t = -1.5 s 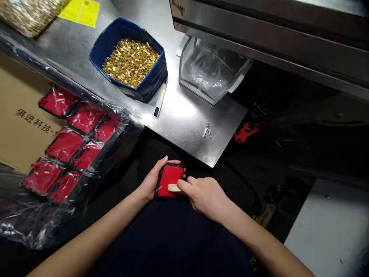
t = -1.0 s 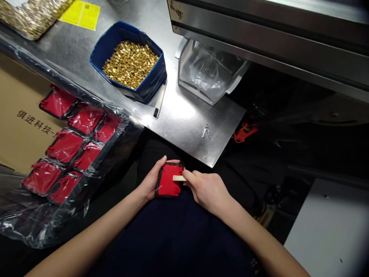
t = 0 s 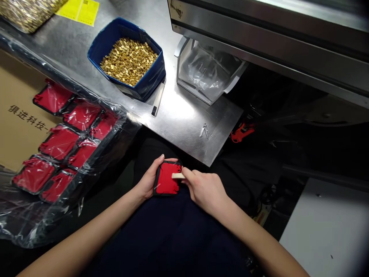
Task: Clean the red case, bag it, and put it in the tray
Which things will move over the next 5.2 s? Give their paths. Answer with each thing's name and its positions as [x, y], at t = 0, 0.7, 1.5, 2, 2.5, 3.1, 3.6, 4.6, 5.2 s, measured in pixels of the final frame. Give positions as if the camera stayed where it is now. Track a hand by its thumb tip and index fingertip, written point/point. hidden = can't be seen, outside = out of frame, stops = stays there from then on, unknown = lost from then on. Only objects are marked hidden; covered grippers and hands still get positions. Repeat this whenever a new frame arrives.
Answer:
red case with black rim: [167, 178] [167, 180] [168, 181] [167, 178] [167, 179] [168, 179] [169, 180] [167, 179] [174, 185]
beige half-round pad: [179, 176] [179, 178] [180, 181] [173, 182] [182, 177] [175, 182] [179, 175] [172, 124] [172, 124]
orange air blow gun: [242, 133] [242, 133] [242, 133] [242, 133] [242, 133] [242, 133] [242, 133] [238, 135] [223, 190]
left hand: [165, 156]/[176, 161] [164, 157]/[176, 162] [166, 156]/[176, 162] [167, 156]/[177, 161] [166, 156]/[177, 162] [168, 156]/[177, 162] [169, 156]/[177, 163] [163, 155]/[177, 161] [168, 165]/[178, 164]
right hand: [186, 182]/[184, 179] [184, 183]/[183, 181] [184, 184]/[182, 182] [183, 186]/[181, 183] [187, 183]/[185, 180] [183, 186]/[182, 186] [185, 181]/[184, 180] [246, 135]/[241, 128] [231, 187]/[227, 182]

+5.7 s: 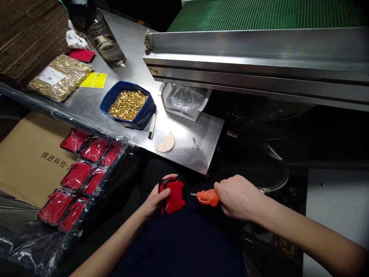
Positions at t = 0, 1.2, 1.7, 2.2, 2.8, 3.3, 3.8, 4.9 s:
red case with black rim: [172, 195] [163, 195] [189, 202] [180, 188] [184, 179] [204, 170] [204, 155] [204, 155]
orange air blow gun: [209, 198] [227, 197] [231, 189] [226, 142] [233, 140] stops
small clear plastic bag: hidden hidden hidden hidden hidden hidden [189, 101] [225, 135]
left hand: [172, 189]/[176, 176] [150, 191]/[166, 168] [190, 237]/[200, 176] [175, 173]/[185, 170] [178, 164]/[187, 167] [189, 150]/[185, 147] [192, 101]/[190, 100] [212, 141]/[210, 149]
right hand: [225, 203]/[226, 201] [236, 201]/[245, 201] [242, 188]/[243, 191] [229, 138]/[226, 133] [224, 154]/[222, 159] [207, 172]/[202, 184] [217, 173]/[211, 176] [209, 152]/[215, 144]

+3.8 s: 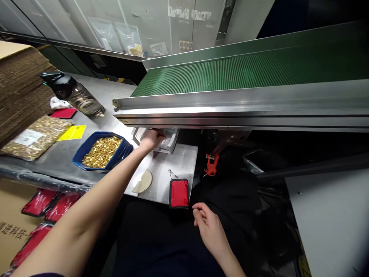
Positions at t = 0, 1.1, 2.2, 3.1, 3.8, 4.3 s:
small clear plastic bag: [163, 138] [191, 170] [208, 192] [187, 207] [179, 211] [154, 228]
left hand: [166, 138]/[165, 138] [178, 180]/[180, 187] [188, 201]/[188, 196] [180, 206]/[176, 199] [168, 216]/[171, 211] [150, 211]/[147, 220]
right hand: [195, 209]/[193, 213] [178, 190]/[185, 180] [188, 202]/[190, 204] [195, 203]/[199, 204] [188, 199]/[194, 213] [183, 205]/[181, 205]

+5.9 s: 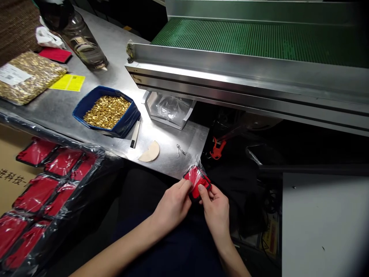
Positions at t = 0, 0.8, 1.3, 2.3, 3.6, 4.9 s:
red case with black rim: [197, 182] [185, 176] [184, 171] [174, 192] [173, 208] [182, 201]
small clear plastic bag: [196, 176] [185, 172] [185, 170] [177, 193] [174, 211] [182, 200]
left hand: [186, 195]/[192, 197] [178, 173]/[178, 176] [170, 171]/[171, 172] [185, 197]/[190, 189] [185, 204]/[192, 183] [186, 232]/[189, 185]
right hand: [201, 185]/[199, 189] [195, 179]/[189, 175] [202, 184]/[197, 183] [192, 191]/[187, 197] [192, 190]/[184, 188] [186, 203]/[188, 218]

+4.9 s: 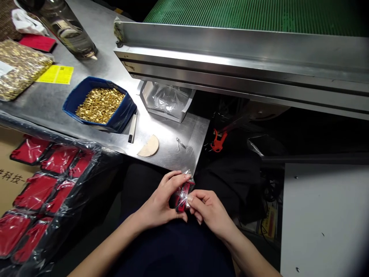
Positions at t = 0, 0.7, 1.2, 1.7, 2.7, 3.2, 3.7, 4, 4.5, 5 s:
red case with black rim: [183, 196] [180, 195] [189, 176] [189, 210] [168, 208] outside outside outside outside outside
small clear plastic bag: [183, 194] [182, 194] [188, 177] [190, 213] [170, 209] outside outside outside outside outside
left hand: [189, 226]/[190, 179] [172, 158]/[187, 163] [187, 230]/[194, 234] [185, 233]/[193, 178] [165, 215]/[165, 206] outside [6, 137]/outside [5, 133]/[0, 134] unknown
right hand: [187, 197]/[190, 212] [179, 208]/[177, 215] [196, 175]/[195, 185] [189, 202]/[190, 214] [187, 188]/[196, 198] [183, 183]/[193, 192] [185, 183]/[194, 194] [181, 184]/[190, 195] [202, 180]/[207, 189] [237, 165]/[238, 171]

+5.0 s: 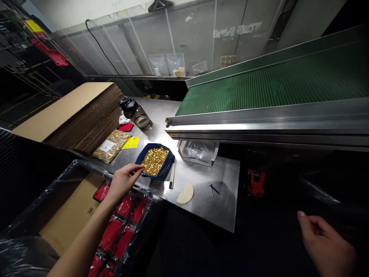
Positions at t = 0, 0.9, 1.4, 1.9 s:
pinch of small brass inserts: hidden [149, 156] [229, 208] [261, 230]
left hand: [142, 171]/[143, 169] [152, 158]/[150, 157] [231, 209]/[229, 205] [265, 229]/[260, 227]
right hand: [297, 217]/[302, 227] [301, 225]/[304, 237] [253, 226]/[248, 212] [266, 237]/[264, 235]

